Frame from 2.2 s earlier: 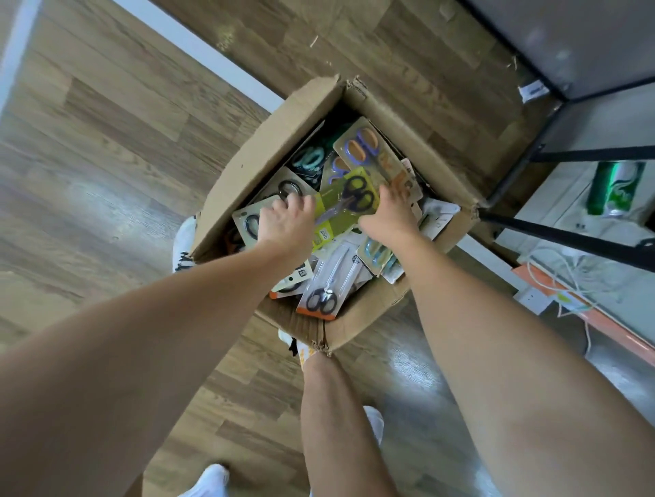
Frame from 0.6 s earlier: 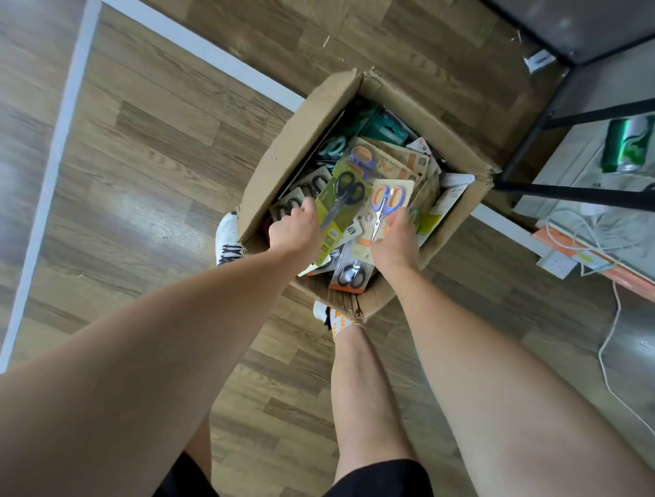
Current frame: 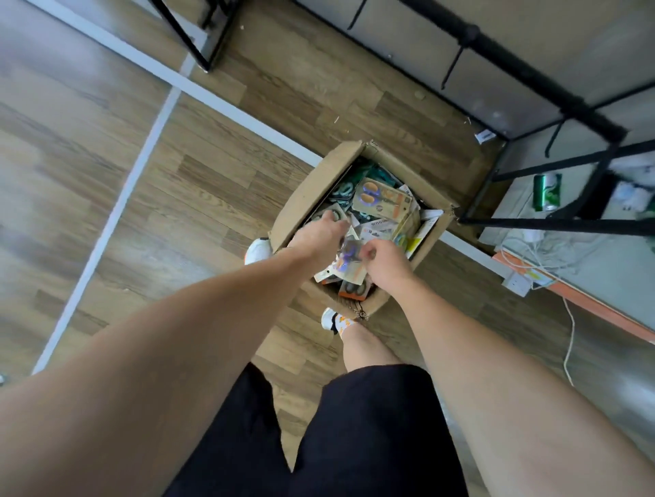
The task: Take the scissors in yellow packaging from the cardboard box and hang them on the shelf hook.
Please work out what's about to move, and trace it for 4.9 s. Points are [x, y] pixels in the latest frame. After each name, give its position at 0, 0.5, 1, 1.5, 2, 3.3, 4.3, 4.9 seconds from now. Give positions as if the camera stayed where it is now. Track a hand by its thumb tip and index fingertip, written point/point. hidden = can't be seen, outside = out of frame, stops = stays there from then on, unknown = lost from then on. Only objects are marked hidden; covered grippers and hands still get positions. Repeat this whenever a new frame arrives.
black scissors in yellow-green pack: [346, 211] [333, 143] outside hidden hidden hidden hidden hidden
blue-handled scissors in pale yellow pack: [351, 261] [362, 218] outside hidden hidden hidden hidden hidden
left hand: [323, 239]/[338, 227] [289, 146]/[335, 94] unknown
right hand: [371, 259]/[361, 257] [422, 159]/[366, 78] unknown

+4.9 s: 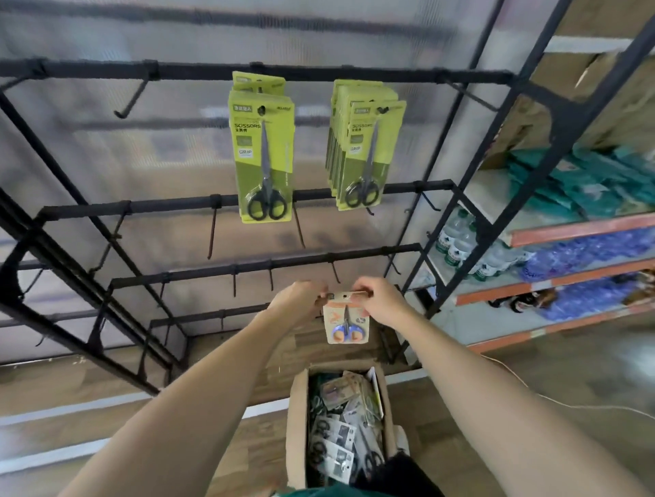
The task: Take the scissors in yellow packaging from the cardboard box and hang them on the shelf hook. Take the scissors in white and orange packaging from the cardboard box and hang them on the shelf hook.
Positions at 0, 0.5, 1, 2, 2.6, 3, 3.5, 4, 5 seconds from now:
blue-handled scissors in pale yellow pack: [347, 318] [390, 289] [420, 256] [432, 237] [413, 219] [413, 208] stops
left hand: [326, 300]/[325, 296] [386, 264]/[382, 270] [418, 227]/[413, 232] [428, 211]/[422, 213] [426, 215]/[421, 208] [406, 253]/[396, 246] [380, 340]/[372, 336] [344, 396]/[337, 393] [333, 399]/[333, 392]
right hand: [353, 296]/[351, 291] [409, 277]/[409, 269] [438, 236]/[434, 238] [453, 212]/[450, 212] [430, 209]/[431, 221] [418, 260]/[417, 258] [401, 343]/[404, 344] [366, 405]/[371, 394] [346, 384]/[349, 390]

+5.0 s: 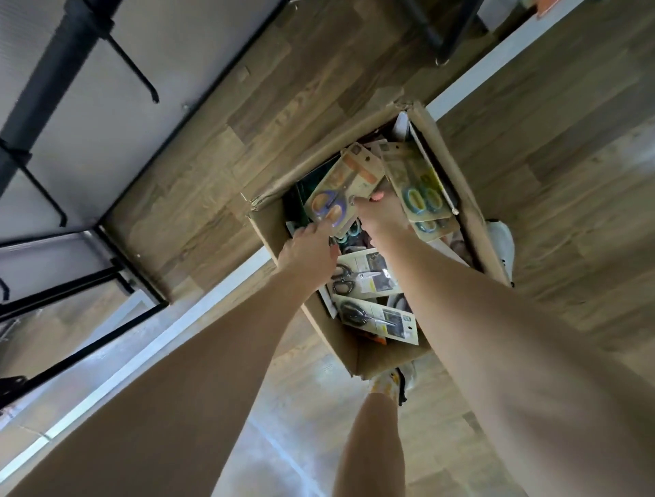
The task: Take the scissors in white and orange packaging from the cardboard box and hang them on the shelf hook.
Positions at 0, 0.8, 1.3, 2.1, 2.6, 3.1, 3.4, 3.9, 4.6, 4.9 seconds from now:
blue-handled scissors in pale yellow pack: [345, 189] [352, 199] [435, 295] [454, 278] [423, 314] outside hidden hidden hidden hidden
blue-handled scissors in pale yellow pack: hidden hidden [400, 284] [407, 293] [394, 333] outside hidden hidden hidden hidden
left hand: [334, 242]/[329, 222] [324, 231]/[316, 218] [370, 270]/[362, 253] [387, 272]/[387, 274] [369, 320]/[367, 288] outside unknown
right hand: [349, 193]/[363, 194] [359, 210]/[361, 214] [461, 283]/[448, 271] [475, 276]/[471, 263] [432, 290]/[434, 301] outside unknown

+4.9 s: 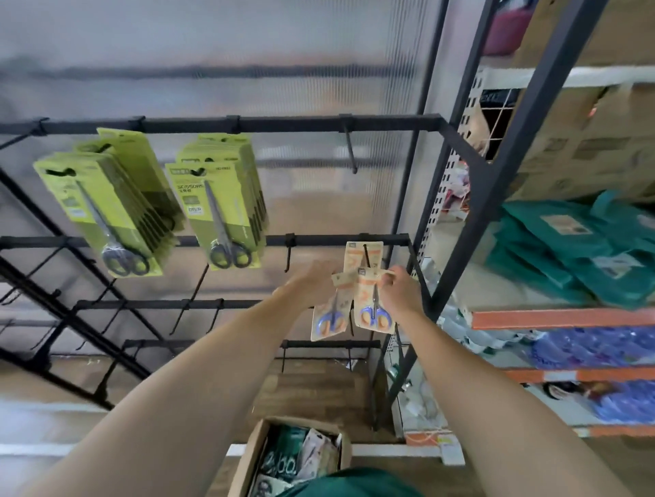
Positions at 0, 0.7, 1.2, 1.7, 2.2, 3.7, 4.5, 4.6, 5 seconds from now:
blue-handled scissors in pale yellow pack: [375, 300] [361, 281] [365, 265] stops
blue-handled scissors in pale yellow pack: [334, 309] [335, 313] [366, 310] [372, 305] [367, 284] stops
black scissors in cream pack: [271, 487] [271, 487] [271, 487] [271, 487] [271, 487] [271, 487] [271, 495] [274, 495] outside
left hand: [329, 277]/[338, 279] [338, 285]/[341, 282] [354, 282]/[358, 278] [340, 283]/[338, 287] [334, 309]/[329, 300] outside outside outside outside
right hand: [389, 275]/[385, 277] [370, 281]/[381, 283] [372, 286]/[370, 281] [380, 272]/[379, 273] [349, 320]/[356, 315] outside/[274, 487] outside outside outside

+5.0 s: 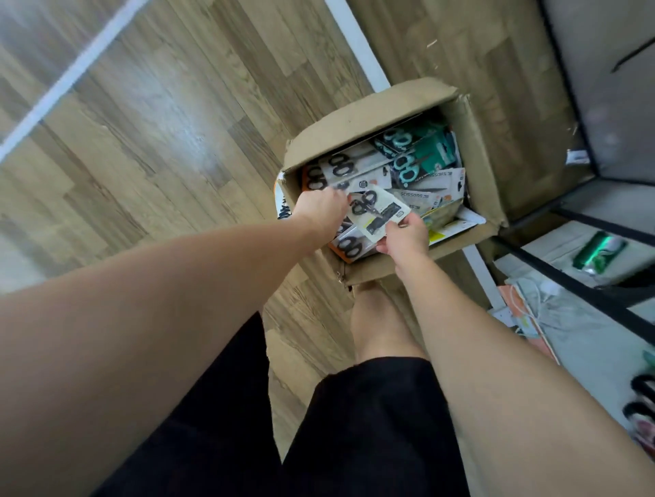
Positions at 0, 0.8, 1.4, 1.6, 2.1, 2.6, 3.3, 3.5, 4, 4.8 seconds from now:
black scissors in cream pack: [377, 212] outside hidden hidden outside outside outside outside outside outside
black scissors in cream pack: [352, 185] hidden hidden hidden hidden hidden hidden hidden hidden outside

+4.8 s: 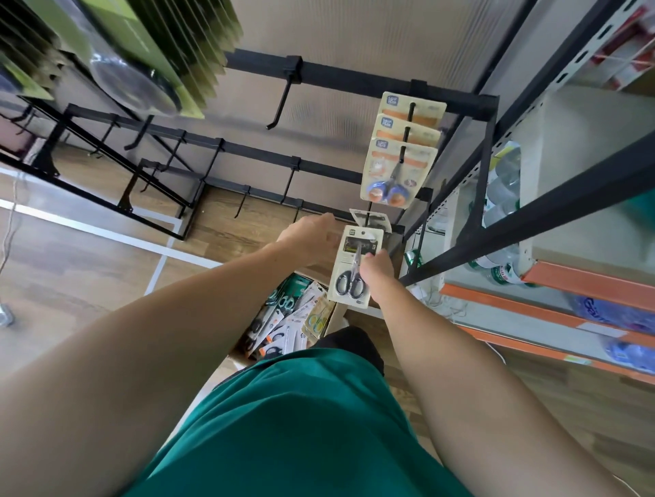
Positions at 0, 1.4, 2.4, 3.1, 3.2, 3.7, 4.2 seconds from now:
black scissors in cream pack: [355, 266] [373, 206] stops
scissors in white and orange pack: [286, 339] [286, 339] [286, 339] [286, 343] [286, 345] [284, 346] [240, 329]
scissors in white and orange pack: hidden hidden [237, 348] [272, 348] [272, 348] [268, 343] [214, 325]
left hand: [331, 236]/[333, 227] [272, 284]/[269, 267] [228, 353]/[228, 355] [262, 349]/[261, 340] [262, 350]/[262, 341] [256, 349]/[260, 345] [202, 330]/[203, 329]
right hand: [372, 256]/[375, 256] [295, 296]/[305, 279] [253, 346]/[260, 334] [291, 328]/[291, 312] [291, 326]/[292, 313] [290, 328]/[290, 329] [251, 311]/[251, 312]

